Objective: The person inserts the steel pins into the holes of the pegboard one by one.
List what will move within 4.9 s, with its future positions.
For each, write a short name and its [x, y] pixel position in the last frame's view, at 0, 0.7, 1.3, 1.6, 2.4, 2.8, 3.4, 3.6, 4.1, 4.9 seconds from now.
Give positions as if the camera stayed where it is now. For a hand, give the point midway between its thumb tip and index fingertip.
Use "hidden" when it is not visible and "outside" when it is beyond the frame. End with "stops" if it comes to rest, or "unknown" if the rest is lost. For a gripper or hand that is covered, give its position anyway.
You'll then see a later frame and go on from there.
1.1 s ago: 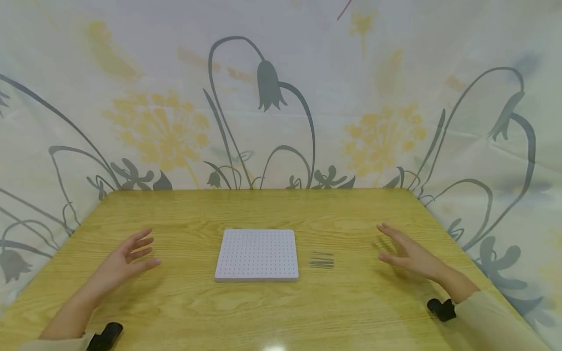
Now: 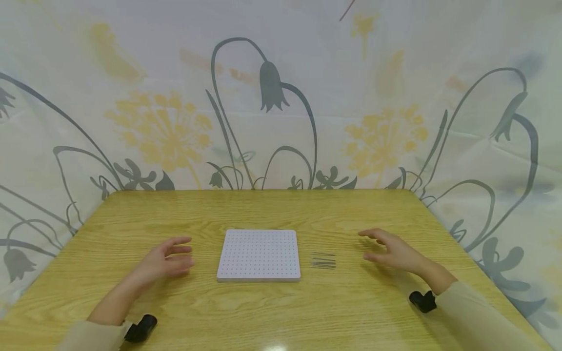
thin steel pin: [324, 253] [324, 253] [324, 253] [324, 253] [323, 253] [322, 255] [321, 255] [321, 254] [319, 246] [310, 243]
left hand: [196, 248] [213, 252] [225, 258] [228, 261] stops
right hand: [362, 243] [349, 246] [338, 249] [332, 250] [326, 253] [324, 253] [324, 252] [324, 251] [322, 245] [312, 240]

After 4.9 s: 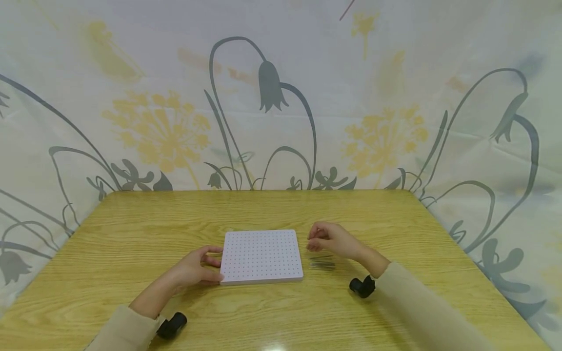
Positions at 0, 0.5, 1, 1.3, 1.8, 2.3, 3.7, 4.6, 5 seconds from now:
thin steel pin: [309, 245] [303, 246] [295, 249] [290, 250] [284, 252] stops
right hand: [311, 241] [306, 244] [298, 248] [293, 250] [288, 250] [286, 256] [310, 260] [323, 256] [322, 257]

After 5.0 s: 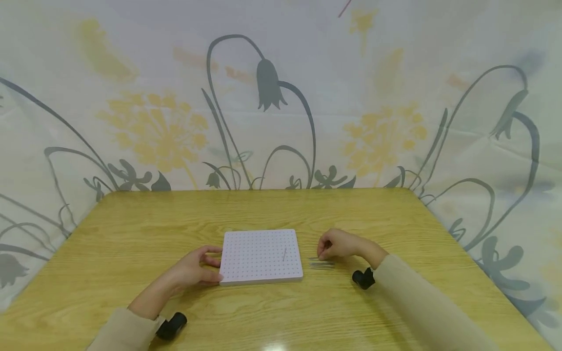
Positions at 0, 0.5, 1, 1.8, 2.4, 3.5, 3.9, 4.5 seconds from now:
thin steel pin: [320, 258] [318, 257] [318, 253] [312, 246] [298, 249] [289, 253] stops
right hand: [321, 256] [321, 256] [322, 249] [314, 243] [303, 245] [291, 253] [290, 256] [300, 255]

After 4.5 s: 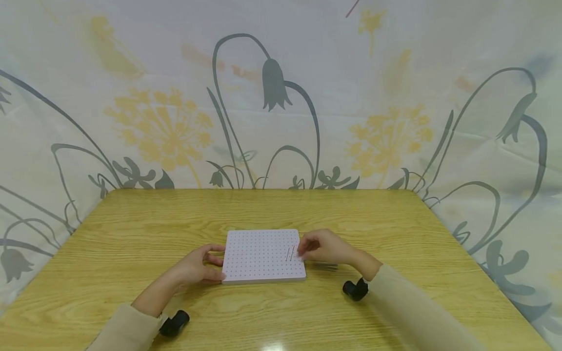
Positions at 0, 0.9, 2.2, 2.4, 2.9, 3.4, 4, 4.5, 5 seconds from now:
thin steel pin: [324, 262] [324, 262] [322, 262] [321, 261] [320, 261] [309, 250] [296, 252] stops
right hand: [302, 255] [320, 255] [322, 258] [322, 258] [323, 255] [312, 248] [301, 249] [299, 253] [296, 256]

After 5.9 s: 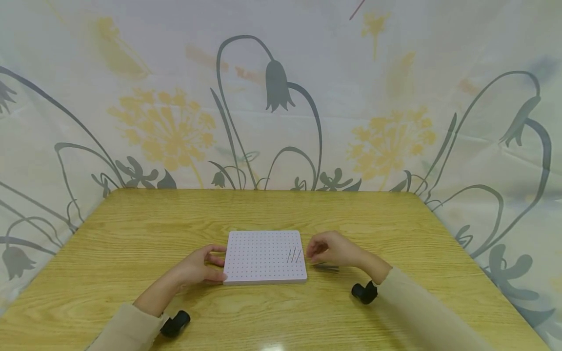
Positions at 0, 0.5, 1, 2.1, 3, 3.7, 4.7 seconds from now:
thin steel pin: [326, 266] [326, 266] [324, 264] [321, 256] [307, 254] [301, 257] [303, 258]
right hand: [311, 258] [322, 258] [326, 260] [324, 256] [311, 251] [305, 254] [310, 260]

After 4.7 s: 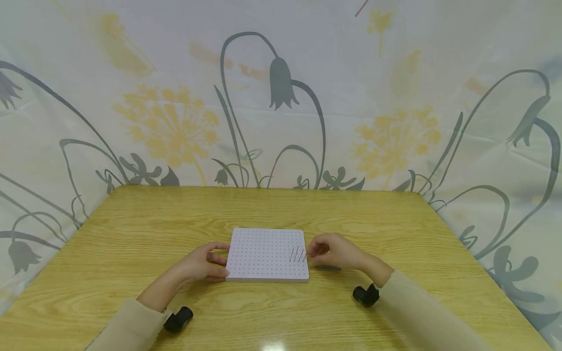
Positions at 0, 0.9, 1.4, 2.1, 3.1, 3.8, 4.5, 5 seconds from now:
thin steel pin: [328, 266] [328, 266] [327, 266] [325, 266] [318, 254] [309, 253] [296, 254] [293, 256]
right hand: [312, 259] [327, 262] [327, 265] [328, 264] [321, 253] [312, 250] [300, 252] [297, 256]

